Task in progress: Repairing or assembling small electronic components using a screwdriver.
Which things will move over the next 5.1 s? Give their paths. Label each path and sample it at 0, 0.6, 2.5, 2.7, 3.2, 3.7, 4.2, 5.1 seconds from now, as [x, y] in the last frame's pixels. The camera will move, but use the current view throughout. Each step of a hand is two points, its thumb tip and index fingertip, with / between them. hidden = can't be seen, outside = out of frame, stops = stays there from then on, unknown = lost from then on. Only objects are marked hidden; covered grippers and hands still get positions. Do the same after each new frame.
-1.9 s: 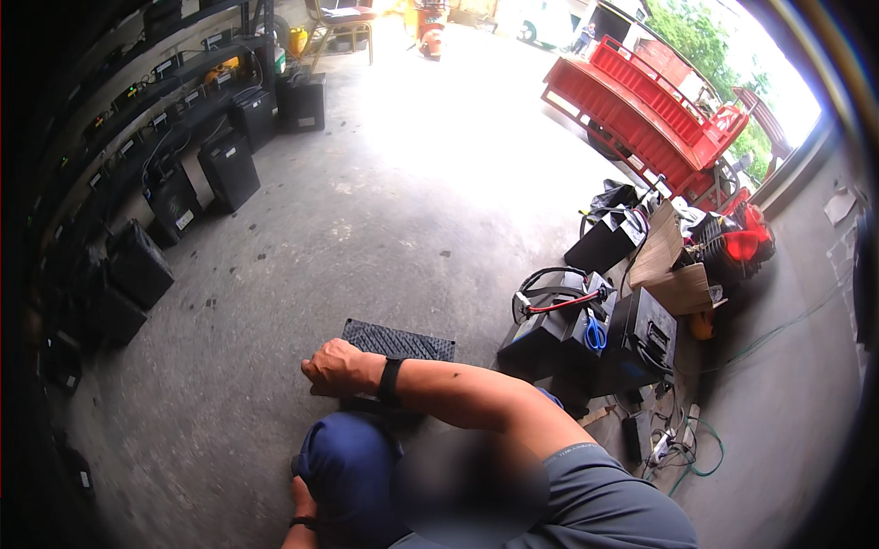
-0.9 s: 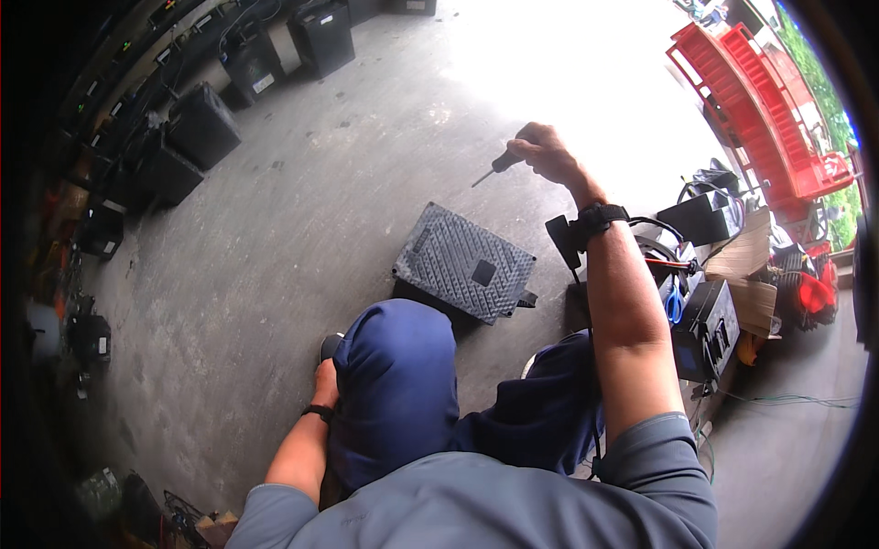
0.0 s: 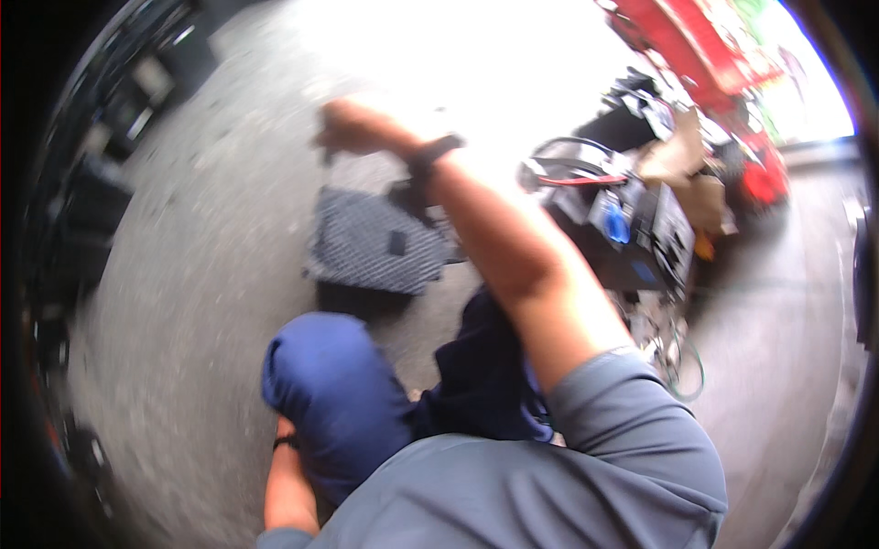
black and red screwdriver: [328, 154] hidden [329, 183] [322, 180] stops
left hand: [297, 376]/[299, 377] [221, 282]/[225, 286] [495, 295]/[482, 291] stops
right hand: [322, 143]/[338, 136] [323, 172]/[319, 168] [323, 174]/[322, 171] [324, 170]/[329, 165] [325, 171]/[325, 167] [321, 175]/[325, 162] [324, 168]/[323, 162] [323, 163]/[324, 160]

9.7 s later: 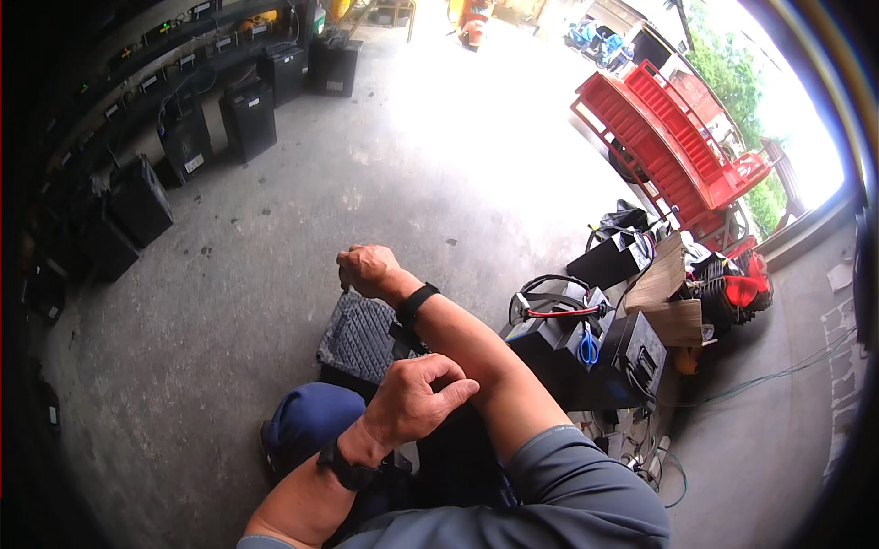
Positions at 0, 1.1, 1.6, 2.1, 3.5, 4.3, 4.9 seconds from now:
right hand: [347, 281]/[347, 273] [334, 280]/[338, 264] [334, 277]/[336, 260] [336, 272]/[333, 259] [336, 275]/[339, 247] [488, 290]/[456, 166] [368, 348]/[339, 274]

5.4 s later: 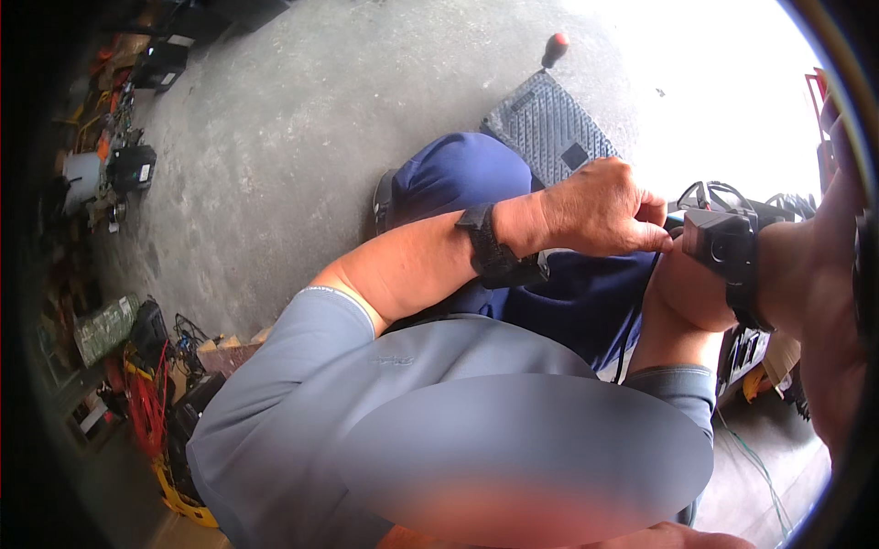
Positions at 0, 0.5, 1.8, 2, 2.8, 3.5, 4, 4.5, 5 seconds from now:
right hand: [460, 85]/[482, 24] outside [549, 57]/[555, 48] [555, 59]/[556, 52] [552, 54]/[555, 49] [567, 60]/[558, 43] stops

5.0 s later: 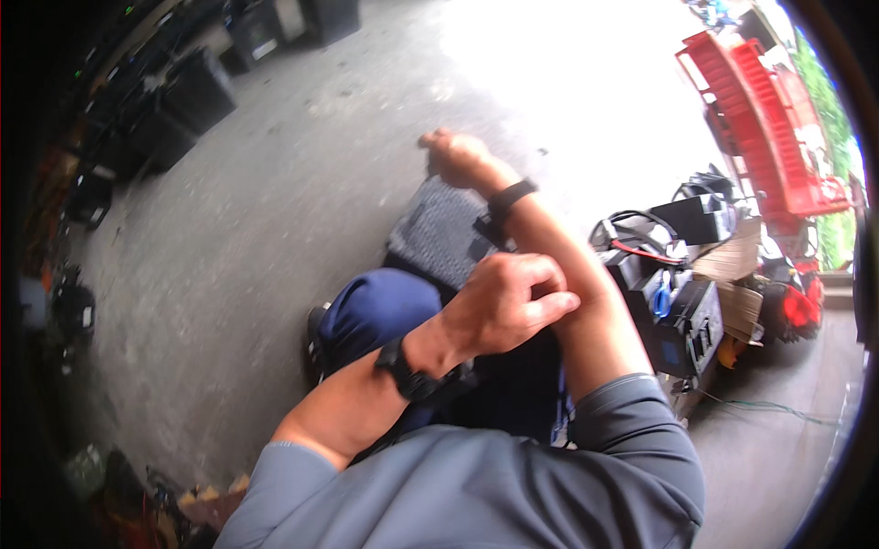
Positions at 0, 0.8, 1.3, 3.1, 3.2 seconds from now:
black and red screwdriver: [431, 165] [435, 161] [440, 142] [546, 116] [545, 114]
left hand: [568, 300]/[555, 294] [569, 299]/[555, 293] [570, 296]/[554, 290] [460, 186]/[460, 167] [461, 185]/[462, 166]
right hand: [434, 161]/[425, 151] [439, 152]/[435, 147] [453, 120]/[450, 111] [604, 79]/[580, 79] [603, 78]/[578, 79]

